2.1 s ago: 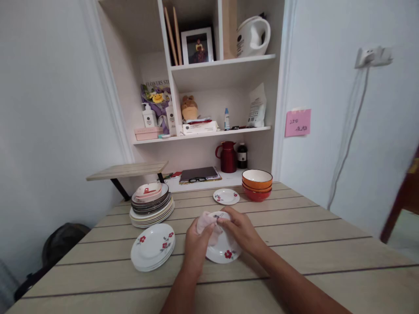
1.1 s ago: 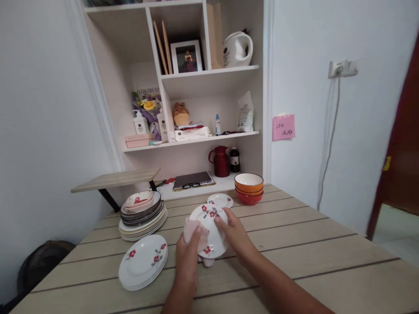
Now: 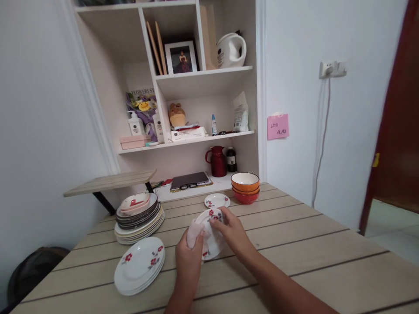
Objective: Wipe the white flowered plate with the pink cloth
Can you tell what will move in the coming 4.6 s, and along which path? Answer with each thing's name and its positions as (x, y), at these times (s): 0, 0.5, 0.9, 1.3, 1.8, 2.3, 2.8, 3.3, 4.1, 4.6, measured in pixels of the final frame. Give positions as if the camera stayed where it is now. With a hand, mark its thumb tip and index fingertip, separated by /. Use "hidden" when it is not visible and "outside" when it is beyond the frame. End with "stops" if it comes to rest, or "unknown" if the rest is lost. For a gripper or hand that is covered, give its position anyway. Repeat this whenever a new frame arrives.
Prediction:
white plate with red flowers: (208, 234) (209, 234) (211, 235) (207, 232) (208, 231) (207, 229) (208, 228) (207, 225) (205, 233) (205, 225)
pink cloth: (195, 233) (196, 234) (198, 234) (205, 237) (207, 237) (199, 233) (196, 234) (196, 235) (193, 233) (193, 238)
left hand: (204, 231)/(201, 229) (203, 231)/(200, 229) (207, 233)/(204, 228) (198, 247)/(205, 227) (212, 240)/(207, 225) (206, 231)/(201, 225) (201, 226)/(197, 221) (200, 229)/(198, 224) (202, 232)/(200, 225) (197, 227)/(196, 226)
right hand: (213, 221)/(212, 218) (219, 223)/(213, 218) (216, 219)/(210, 212) (217, 226)/(207, 226) (216, 223)/(210, 225) (213, 225)/(208, 227) (215, 216)/(215, 214) (213, 221)/(215, 205) (211, 227)/(213, 228) (209, 223)/(207, 212)

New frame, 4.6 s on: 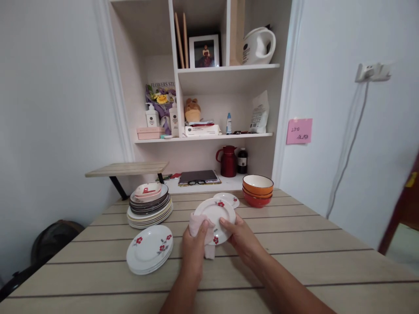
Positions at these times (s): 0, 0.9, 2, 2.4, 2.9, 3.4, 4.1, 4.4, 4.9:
white plate with red flowers: (215, 221) (220, 222) (218, 221) (216, 222) (217, 230) (213, 227) (216, 223) (218, 225) (211, 223)
pink cloth: (202, 231) (208, 228) (213, 228) (210, 228) (207, 226) (202, 229) (211, 227) (212, 227) (202, 226)
left hand: (208, 221)/(205, 220) (208, 230)/(211, 223) (212, 229)/(212, 218) (211, 227)/(209, 223) (211, 224)/(208, 223) (204, 218)/(199, 215) (206, 231)/(213, 222) (208, 230)/(214, 223) (202, 218)/(196, 215)
right hand: (221, 219)/(218, 208) (229, 220)/(225, 218) (225, 222)/(225, 223) (223, 224)/(222, 225) (220, 224)/(225, 229) (221, 218)/(217, 211) (224, 223)/(219, 225) (223, 223)/(219, 226) (219, 218)/(215, 211)

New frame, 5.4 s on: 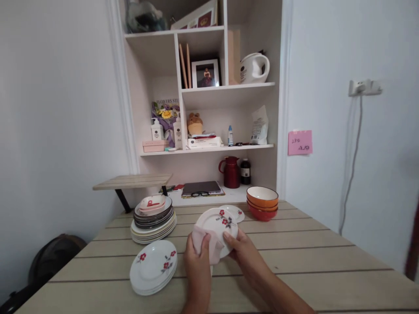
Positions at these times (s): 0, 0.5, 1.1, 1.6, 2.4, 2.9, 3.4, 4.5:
white plate with red flowers: (217, 232) (218, 233) (221, 237) (221, 239) (225, 229) (225, 230) (228, 232) (222, 242)
pink cloth: (206, 242) (207, 244) (211, 244) (210, 243) (220, 255) (214, 249) (214, 244) (209, 240)
left hand: (207, 234)/(203, 238) (208, 236)/(201, 233) (212, 240)/(205, 234) (211, 236)/(207, 236) (221, 241)/(217, 238) (216, 241)/(211, 235) (214, 244)/(213, 238) (215, 236)/(210, 234)
right hand: (223, 232)/(220, 225) (224, 239)/(225, 223) (228, 233)/(232, 231) (231, 228)/(226, 225) (235, 222)/(232, 219) (235, 226)/(231, 220) (238, 228)/(234, 208) (229, 232)/(231, 231)

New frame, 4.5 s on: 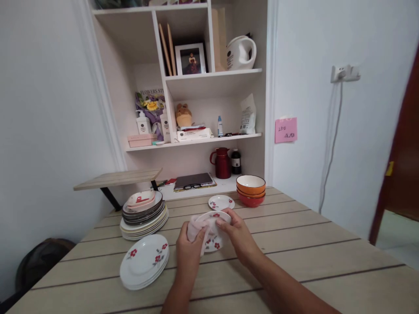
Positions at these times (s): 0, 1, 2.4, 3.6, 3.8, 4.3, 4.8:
white plate with red flowers: (211, 231) (211, 230) (209, 221) (211, 222) (212, 222) stops
left hand: (204, 226)/(199, 224) (203, 235)/(202, 229) (203, 227)/(198, 224) (206, 229)/(201, 223) (207, 231)/(204, 226) (206, 232)/(201, 225) (204, 234)/(201, 226)
right hand: (217, 221)/(219, 220) (219, 225)/(218, 230) (216, 224)/(218, 204) (218, 218)/(216, 210) (218, 218)/(215, 212) (219, 224)/(222, 217) (219, 223)/(224, 225)

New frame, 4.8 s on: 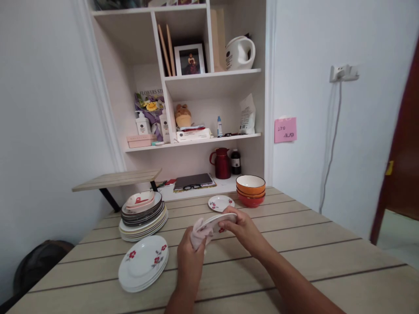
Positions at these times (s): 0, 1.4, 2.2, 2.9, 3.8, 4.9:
white plate with red flowers: (215, 224) (215, 225) (214, 216) (229, 202) (211, 226) (210, 230)
pink cloth: (200, 235) (200, 235) (209, 247) (209, 243) (201, 238) (198, 235)
left hand: (203, 235)/(200, 227) (207, 235)/(204, 229) (214, 237)/(214, 236) (214, 235)/(212, 232) (206, 233)/(203, 228) (204, 229)/(199, 226)
right hand: (219, 224)/(224, 225) (220, 225)/(222, 223) (220, 217)/(217, 209) (234, 205)/(236, 195) (219, 230)/(216, 211) (218, 218)/(216, 222)

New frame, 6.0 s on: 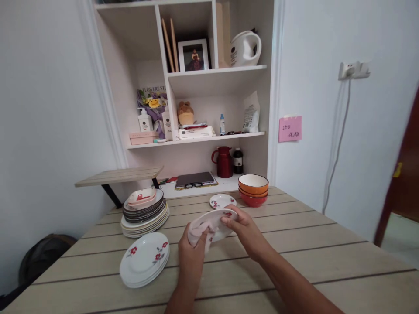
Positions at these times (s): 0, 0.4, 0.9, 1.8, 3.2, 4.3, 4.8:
white plate with red flowers: (213, 225) (213, 226) (213, 237) (215, 230) (218, 223) (217, 225) (213, 219)
pink cloth: (200, 234) (201, 233) (207, 241) (201, 232) (209, 237) (202, 234) (197, 233)
left hand: (206, 227)/(202, 224) (207, 231)/(203, 227) (198, 242)/(208, 232) (207, 228)/(203, 223) (214, 233)/(210, 229) (204, 234)/(205, 226) (205, 229)/(199, 222)
right hand: (222, 219)/(221, 219) (219, 223)/(216, 210) (216, 231)/(209, 232) (219, 223)/(219, 219) (226, 213)/(227, 214) (230, 219)/(222, 213) (221, 218)/(222, 218)

